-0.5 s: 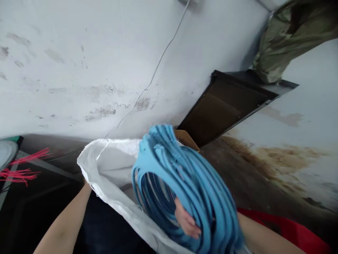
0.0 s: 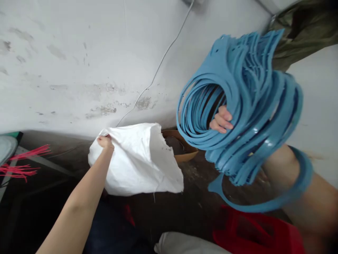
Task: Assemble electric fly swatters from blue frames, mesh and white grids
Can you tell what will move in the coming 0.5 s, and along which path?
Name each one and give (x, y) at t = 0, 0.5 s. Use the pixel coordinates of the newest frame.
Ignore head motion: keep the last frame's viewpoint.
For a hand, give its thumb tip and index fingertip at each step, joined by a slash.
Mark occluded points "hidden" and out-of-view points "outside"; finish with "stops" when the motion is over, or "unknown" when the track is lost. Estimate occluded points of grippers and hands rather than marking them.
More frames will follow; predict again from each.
white woven sack: (137, 161) (139, 169)
left hand: (122, 132)/(120, 130) (137, 188)/(138, 184)

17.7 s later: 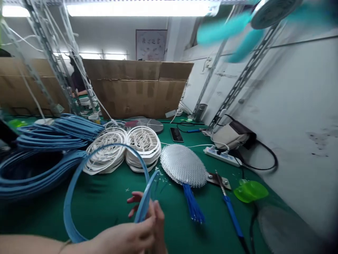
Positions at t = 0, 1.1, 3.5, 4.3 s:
single blue swatter frame: hidden (47, 249) (75, 231) (75, 231)
single blue swatter frame: (147, 199) (143, 235) stops
right hand: (154, 196)/(134, 194) (161, 222)/(157, 213) (161, 171)/(172, 155) (176, 170)/(178, 170)

